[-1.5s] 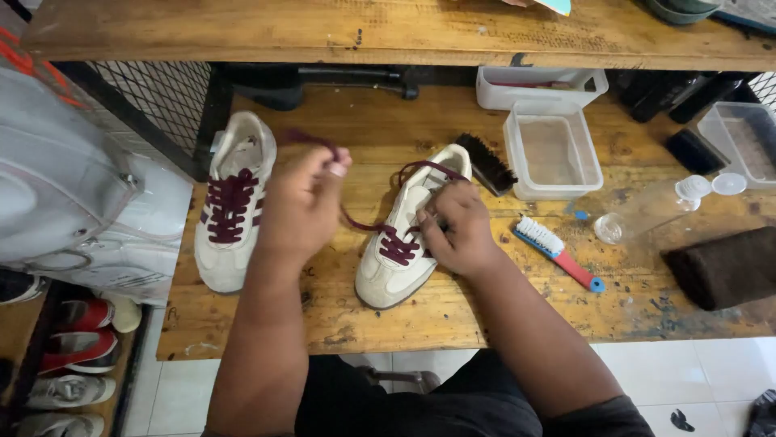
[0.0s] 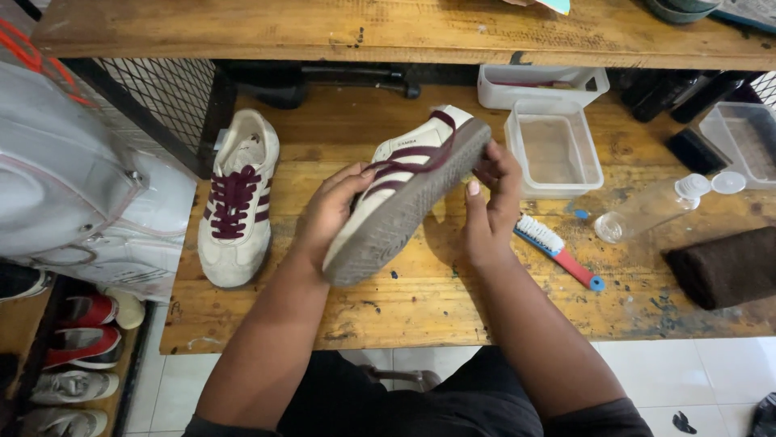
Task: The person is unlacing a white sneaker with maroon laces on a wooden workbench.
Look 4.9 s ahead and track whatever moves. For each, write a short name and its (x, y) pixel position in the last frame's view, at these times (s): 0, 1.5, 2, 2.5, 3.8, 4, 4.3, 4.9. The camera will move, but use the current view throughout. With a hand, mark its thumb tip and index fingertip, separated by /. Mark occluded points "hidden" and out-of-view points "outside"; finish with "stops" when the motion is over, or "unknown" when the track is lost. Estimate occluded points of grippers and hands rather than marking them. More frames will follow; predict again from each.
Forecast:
white sneaker with maroon stripes: (406, 194) (410, 206) (418, 212) stops
maroon shoelace: (373, 170) (392, 210) (400, 219) (398, 219) (413, 223) (415, 221) stops
left hand: (372, 187)/(385, 179) (356, 203)/(370, 167) (358, 208)/(369, 214) (403, 226)/(398, 216) (425, 233)/(402, 226) (425, 229)/(411, 227) (432, 222)/(413, 225) (425, 222)/(415, 219)
right hand: (471, 181)/(490, 144) (441, 189)/(452, 192) (448, 195)/(458, 196) (436, 192)/(448, 186) (426, 197)/(442, 186) stops

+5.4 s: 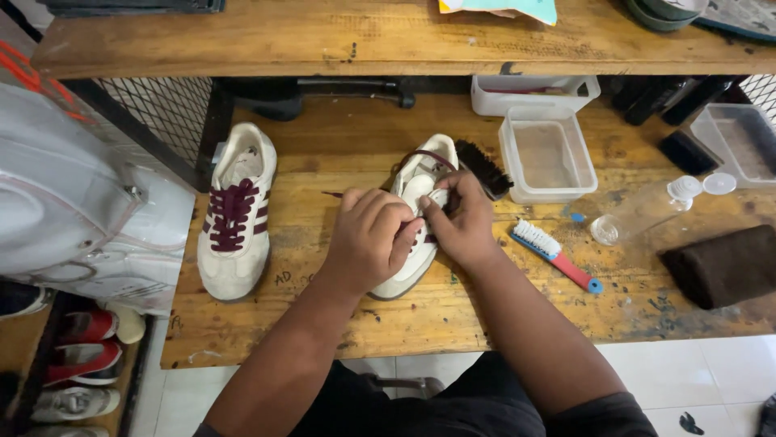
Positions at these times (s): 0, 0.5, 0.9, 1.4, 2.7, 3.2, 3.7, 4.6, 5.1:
white sneaker with maroon stripes: (415, 218) (416, 218) (417, 222) (418, 225) (425, 228) (420, 230) (402, 221) (406, 223) (402, 230)
maroon shoelace: (427, 154) (428, 155) (427, 156) (416, 242) (432, 246) (414, 236) (387, 227) (386, 194) (383, 238)
left hand: (419, 225)/(409, 222) (424, 233)/(409, 236) (431, 233)/(420, 236) (429, 236)/(417, 236) (435, 247)/(427, 238) (398, 222)/(393, 220) (369, 216)/(368, 219) (410, 248)/(395, 256) (356, 212)/(358, 225)
right hand: (426, 199)/(442, 190) (420, 204)/(438, 194) (429, 200)/(439, 192) (420, 209)/(436, 197) (423, 222)/(432, 194) (408, 231)/(433, 186) (413, 219)/(432, 212) (414, 215)/(438, 214) (415, 213)/(438, 216)

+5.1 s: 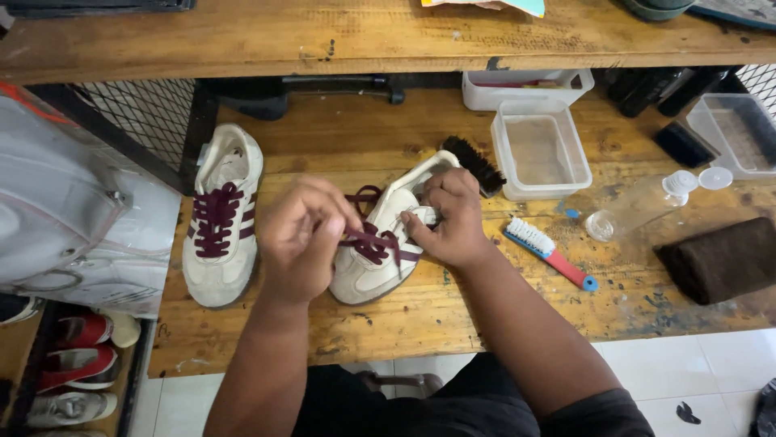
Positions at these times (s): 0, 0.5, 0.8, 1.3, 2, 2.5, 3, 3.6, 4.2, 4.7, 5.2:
maroon shoelace: (369, 242) (379, 242) (375, 245) (350, 241) (367, 241) (368, 238) (368, 235) (369, 238) (368, 241) stops
left hand: (339, 216)/(342, 229) (387, 249)/(376, 245) (394, 244)/(384, 247) (285, 183)/(280, 192) (361, 236)/(366, 217) (366, 257)/(373, 209) (371, 256)/(372, 216) (372, 259)/(392, 196) (389, 258)/(392, 195) (388, 254)/(389, 189) (390, 256)/(385, 196)
right hand: (404, 213)/(428, 215) (402, 213)/(428, 214) (403, 212)/(425, 214) (404, 212)/(427, 212) (373, 247)/(388, 240) (378, 237)/(387, 243) (378, 243)/(389, 250) (378, 240)/(394, 243) (380, 247)/(402, 253) (379, 244)/(396, 252) (382, 247)/(411, 254)

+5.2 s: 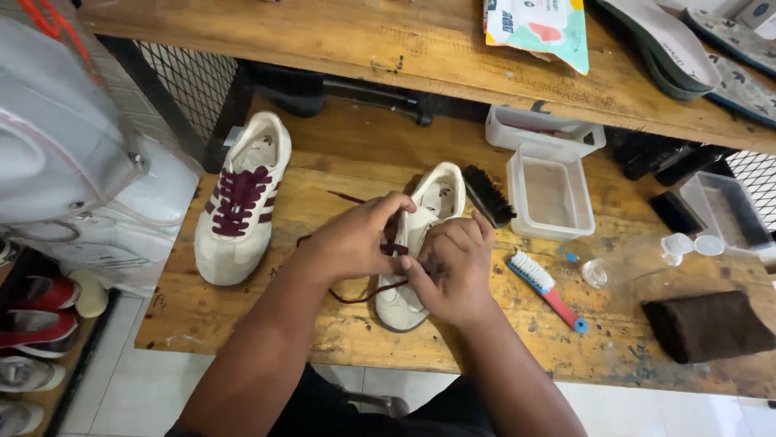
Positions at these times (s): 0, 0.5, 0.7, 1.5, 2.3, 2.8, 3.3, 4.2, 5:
maroon shoelace: (393, 252) (398, 254) (411, 259) (396, 258) (400, 264) (417, 264) (425, 263) (433, 264) (402, 282)
right hand: (403, 258)/(428, 269) (411, 251)/(426, 268) (434, 251)/(442, 270) (404, 250)/(417, 267) (400, 255)/(420, 250) (435, 251)/(436, 263) (471, 237)/(486, 214) (570, 242)/(544, 248) (413, 250)/(424, 261)

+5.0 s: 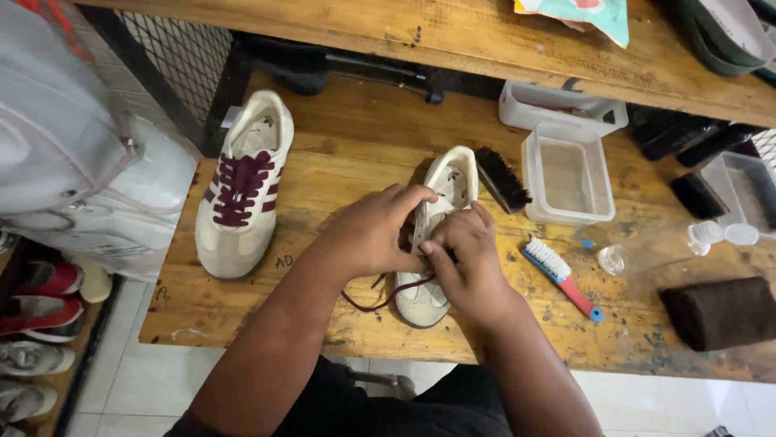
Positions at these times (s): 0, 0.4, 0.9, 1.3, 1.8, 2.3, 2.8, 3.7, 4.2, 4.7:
white sneaker with maroon stripes: (435, 238) (437, 239) (435, 239) (439, 240) (446, 240) (442, 239) (439, 240) (434, 231) (436, 230) (438, 222)
maroon shoelace: (415, 274) (434, 260) (426, 253) (428, 252) (450, 259) (428, 244) (422, 254) (425, 254) (428, 251) (433, 238)
left hand: (423, 266)/(437, 199) (426, 273)/(436, 199) (419, 253)/(399, 245) (418, 247)/(395, 238) (434, 282)/(434, 255) (415, 229)/(412, 228) (412, 263)/(412, 243) (420, 250)/(409, 246) (415, 251)/(402, 251) (417, 224)/(404, 234)
right hand: (426, 241)/(438, 251) (451, 234)/(453, 249) (435, 235)/(451, 251) (441, 229)/(448, 245) (502, 215)/(496, 232) (428, 255)/(445, 260) (413, 263)/(435, 268) (426, 235)/(436, 244) (440, 217)/(445, 214) (450, 209)/(459, 215)

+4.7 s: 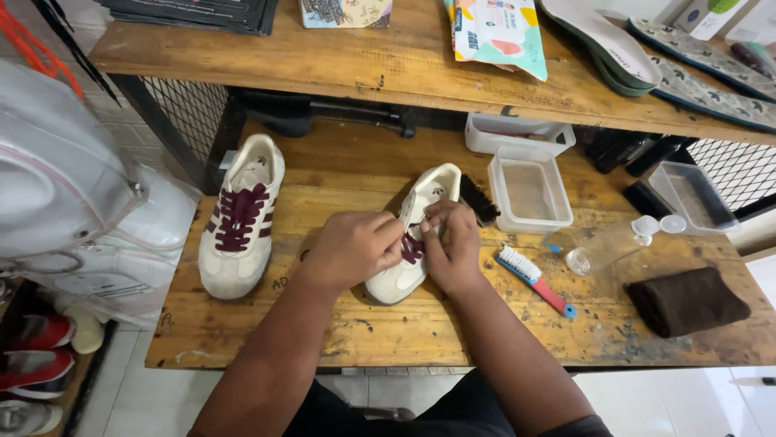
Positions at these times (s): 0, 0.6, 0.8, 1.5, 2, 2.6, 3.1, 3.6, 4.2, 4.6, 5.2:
left hand: (394, 237)/(384, 246) (392, 253)/(384, 246) (399, 245)/(388, 246) (411, 242)/(393, 253) (398, 259)/(390, 248) (399, 238)/(388, 249) (402, 253)/(393, 246) (396, 237)/(387, 246) (399, 244)/(387, 247) (394, 234)/(382, 247) (396, 246)/(386, 246)

